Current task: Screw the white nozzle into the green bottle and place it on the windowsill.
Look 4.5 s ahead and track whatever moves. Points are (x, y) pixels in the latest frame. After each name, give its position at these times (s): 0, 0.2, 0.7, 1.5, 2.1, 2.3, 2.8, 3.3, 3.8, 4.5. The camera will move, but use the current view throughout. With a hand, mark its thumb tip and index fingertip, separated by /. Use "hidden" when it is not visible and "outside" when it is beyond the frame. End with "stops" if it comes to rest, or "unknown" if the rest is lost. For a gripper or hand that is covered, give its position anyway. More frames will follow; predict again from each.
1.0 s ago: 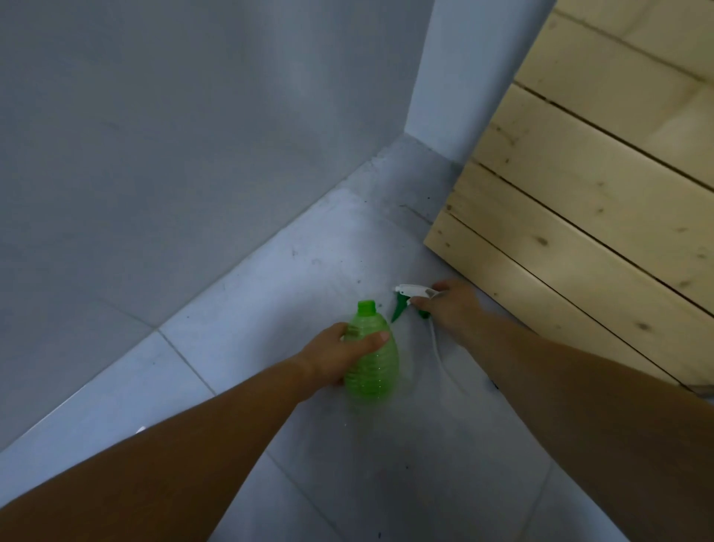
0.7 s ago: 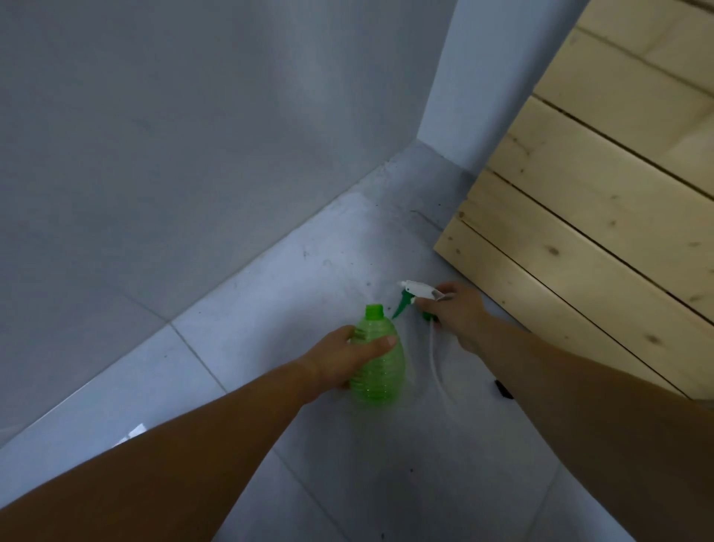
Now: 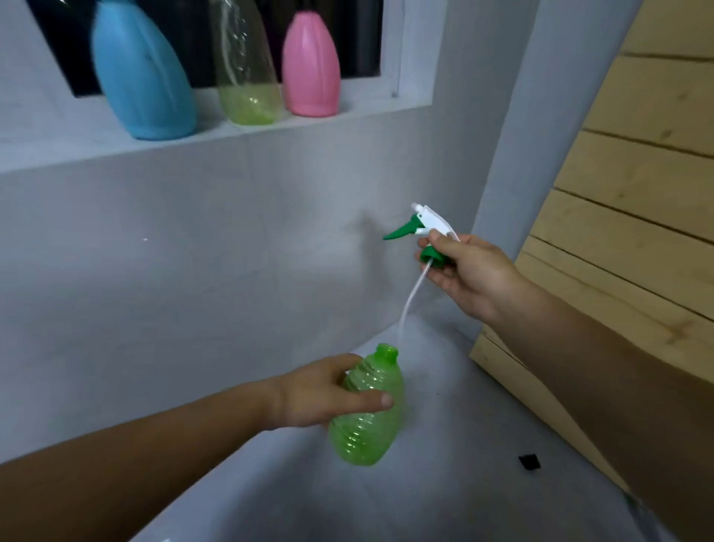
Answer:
green ribbed plastic bottle: (368, 411) (327, 436) (321, 444) (331, 391) (328, 388) (327, 384) (332, 384) (330, 385) (320, 357) (25, 135)
white spray nozzle with green trigger: (433, 227) (422, 193) (397, 210) (345, 279) (338, 284) (334, 277) (337, 279) (336, 280) (319, 259) outside
left hand: (391, 400)/(382, 385) (350, 428)/(351, 402) (343, 423)/(345, 406) (351, 367)/(345, 363) (348, 363)/(343, 358) (347, 353)/(345, 357) (349, 353)/(350, 357) (351, 357)/(348, 357) (338, 329)/(332, 326) (2, 100)/(11, 103)
right hand: (429, 234)/(429, 235) (419, 201)/(415, 204) (397, 227)/(403, 228) (345, 306)/(346, 291) (316, 317)/(326, 289) (328, 311)/(328, 286) (330, 305)/(325, 291) (341, 314)/(334, 296) (341, 290)/(343, 281) (16, 94)/(51, 66)

